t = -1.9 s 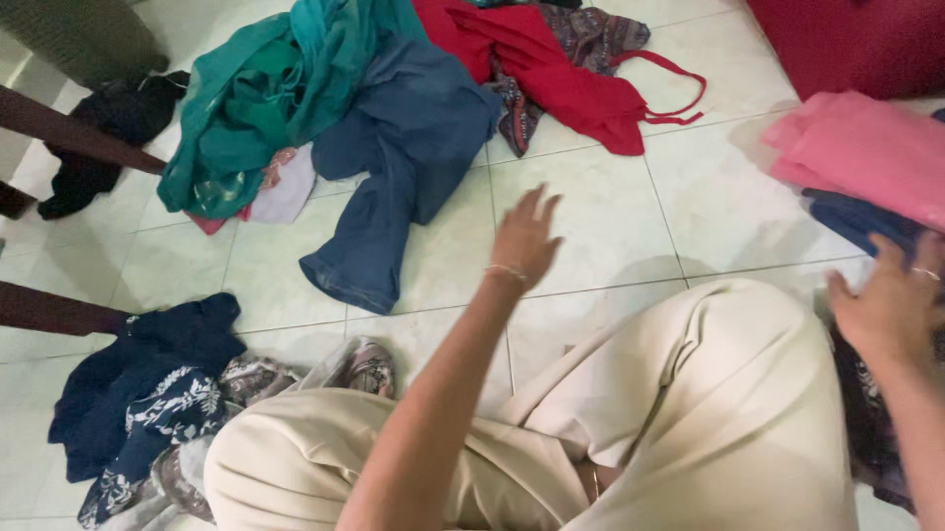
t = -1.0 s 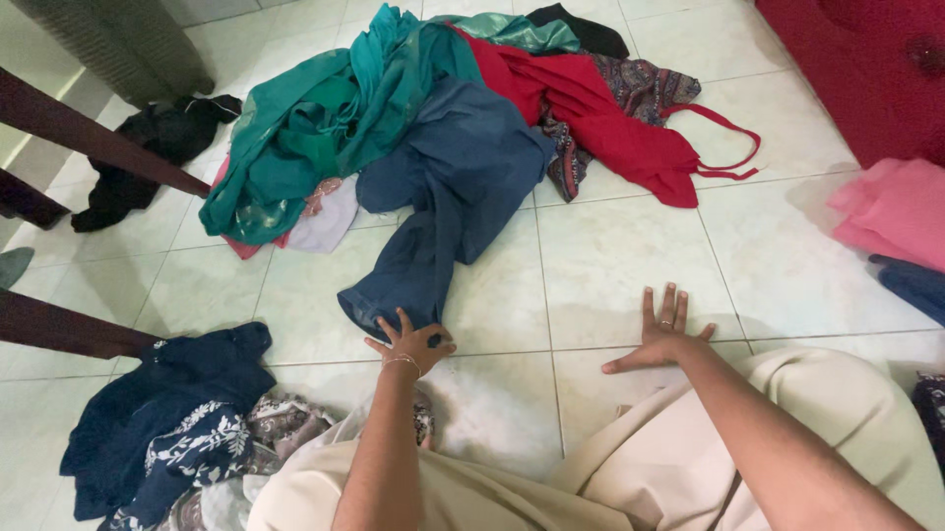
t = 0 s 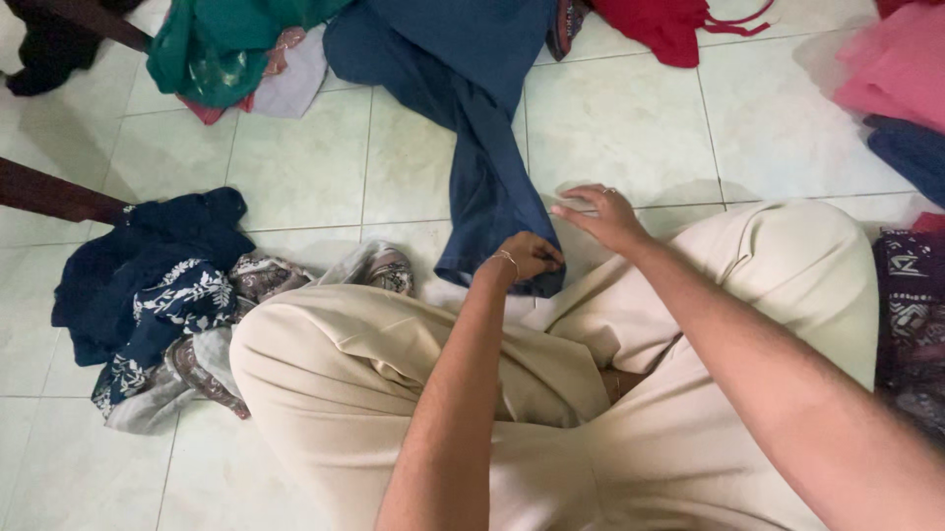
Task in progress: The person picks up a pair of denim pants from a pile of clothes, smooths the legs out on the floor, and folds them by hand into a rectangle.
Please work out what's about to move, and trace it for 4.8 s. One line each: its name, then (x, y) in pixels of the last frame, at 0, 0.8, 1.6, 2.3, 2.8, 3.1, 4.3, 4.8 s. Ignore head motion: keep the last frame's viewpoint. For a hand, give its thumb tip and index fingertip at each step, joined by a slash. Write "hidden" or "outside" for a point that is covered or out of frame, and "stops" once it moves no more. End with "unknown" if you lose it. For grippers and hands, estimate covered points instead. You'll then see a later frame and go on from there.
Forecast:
blue denim drawstring pants: (470, 96) (437, 129) (492, 184) (574, 161) (499, 202) (507, 180) (587, 124) (553, 141)
left hand: (554, 269)/(559, 260) (462, 194)/(408, 173) (491, 201)/(510, 209) (451, 286)/(414, 223) (345, 189)/(284, 210) (337, 191)/(310, 226) (495, 230)/(506, 154) (535, 300)/(537, 277)
right hand: (556, 211)/(566, 193) (538, 326)/(519, 330) (579, 234)/(581, 222) (557, 262)/(561, 176) (571, 261)/(511, 259) (590, 166)/(547, 173) (649, 113)/(638, 100) (550, 129)/(566, 157)

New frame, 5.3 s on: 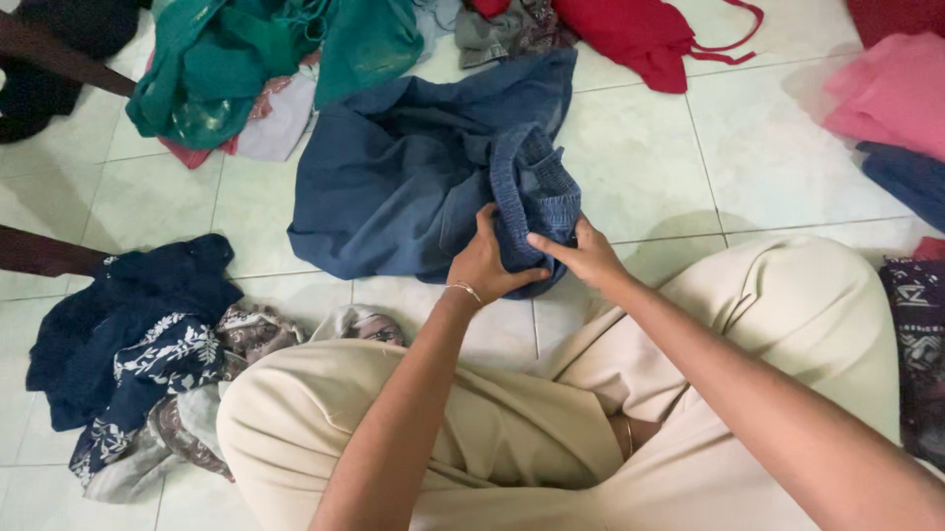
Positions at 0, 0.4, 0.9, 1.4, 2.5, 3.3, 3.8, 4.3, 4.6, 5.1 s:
blue denim drawstring pants: (440, 177) (487, 201) (499, 219) (502, 220) (511, 229) (503, 202) outside hidden hidden hidden
left hand: (543, 268)/(492, 202) (399, 194)/(397, 188) (438, 228)/(446, 192) (456, 248)/(450, 235) (446, 225)/(413, 231) (403, 157)/(369, 121) unknown
right hand: (537, 231)/(548, 215) (640, 228)/(633, 233) (645, 220)/(645, 159) (650, 219)/(650, 203) (673, 200)/(668, 187) (669, 107)/(678, 74) unknown

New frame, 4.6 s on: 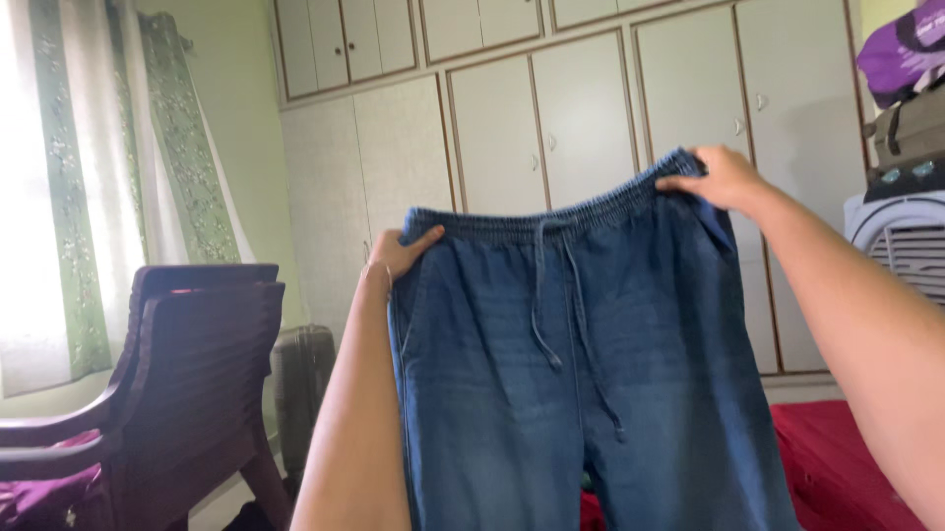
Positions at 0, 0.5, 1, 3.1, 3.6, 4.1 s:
blue denim drawstring pants: (576, 369) (619, 344) (578, 397) (667, 375) (687, 399) (666, 339)
left hand: (442, 230)/(421, 250) (409, 200)/(440, 223) (528, 218)/(506, 229) (564, 345)/(564, 358) (550, 478)/(556, 467) (609, 465)/(580, 457)
right hand: (658, 188)/(677, 173) (724, 130)/(722, 143) (550, 211)/(577, 211) unknown

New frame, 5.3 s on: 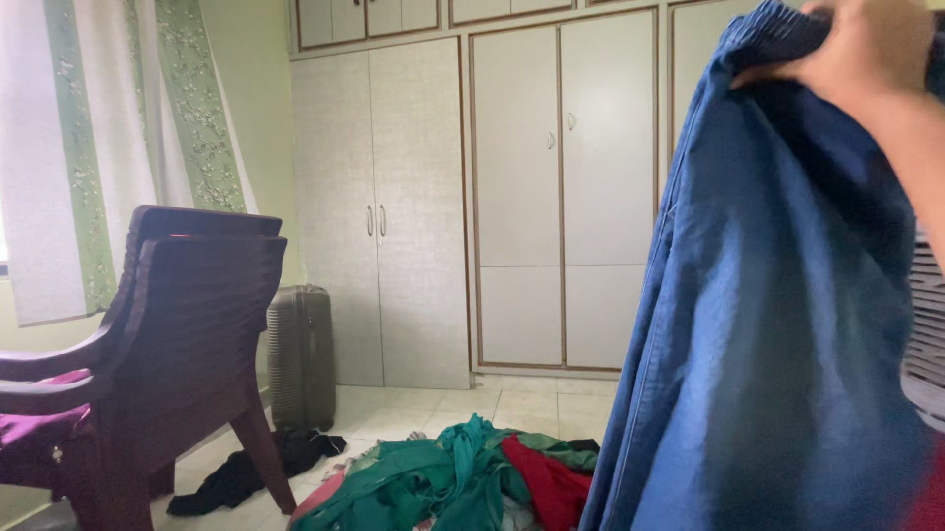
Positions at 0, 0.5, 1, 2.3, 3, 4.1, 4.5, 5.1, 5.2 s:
blue denim drawstring pants: (768, 310) (662, 470) outside outside outside outside outside outside outside
left hand: (505, 472)/(504, 462) (401, 467)/(400, 458) outside outside outside outside outside outside outside

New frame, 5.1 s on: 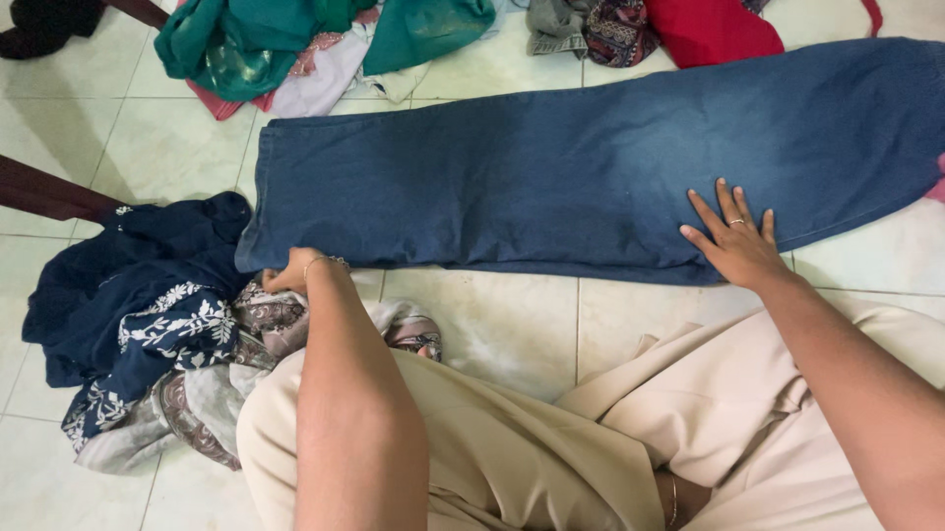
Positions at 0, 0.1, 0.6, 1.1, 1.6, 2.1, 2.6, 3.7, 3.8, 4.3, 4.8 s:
blue denim drawstring pants: (591, 177) (590, 178) (592, 175) (584, 172) (582, 175) (575, 186) (509, 184) (605, 160) (627, 183) (650, 181) (638, 166)
left hand: (296, 250)/(277, 267) (293, 249)/(281, 252) (271, 243)/(293, 249) (265, 242)/(285, 262) (255, 241)/(257, 257) (268, 251)/(266, 276) (246, 242)/(248, 271) (504, 198)/(505, 181) (520, 224)/(509, 193) (489, 258)/(451, 199) (504, 250)/(465, 189)
right hand: (684, 231)/(691, 196) (683, 232)/(690, 196) (666, 265)/(668, 239) (722, 267)/(721, 255) (705, 291)/(695, 265) (430, 219)/(424, 189) (353, 237)/(348, 193) (576, 164)/(527, 184) (627, 170)/(583, 196) (581, 221)/(586, 213) (590, 127)/(617, 97)

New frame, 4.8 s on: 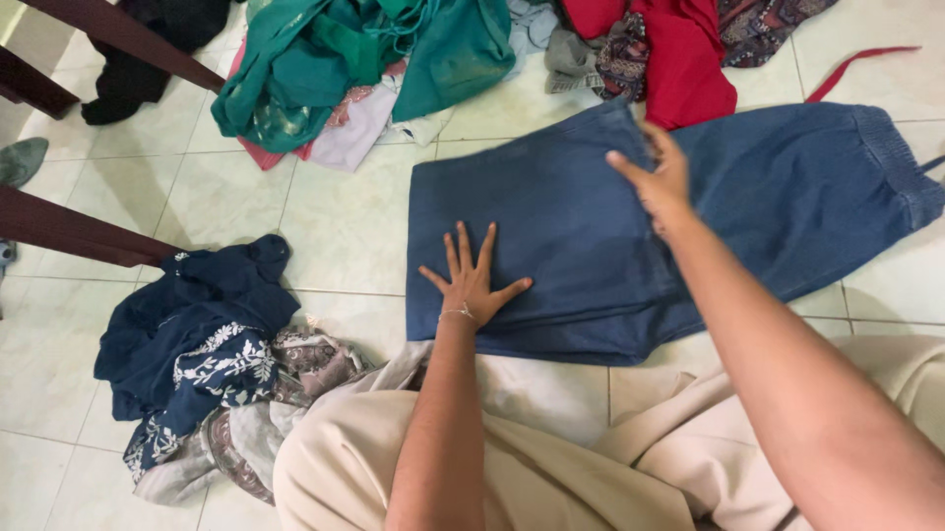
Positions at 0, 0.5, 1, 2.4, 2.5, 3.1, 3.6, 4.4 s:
blue denim drawstring pants: (650, 233) (623, 221) (623, 221) (581, 236) (581, 240) (600, 238) (593, 242) (593, 243)
left hand: (530, 286)/(489, 227) (512, 275)/(493, 232) (439, 255)/(422, 230) (441, 255)/(420, 230) (443, 248)/(418, 224) (574, 282)/(561, 266) (557, 267)/(552, 232) (528, 262)/(532, 226)
right hand: (613, 161)/(639, 129) (618, 252)/(664, 199) (549, 239)/(590, 212) (539, 260)/(564, 223) (538, 242)/(560, 214) (653, 177)/(654, 163) (532, 194)/(533, 183) (795, 184)/(814, 193)

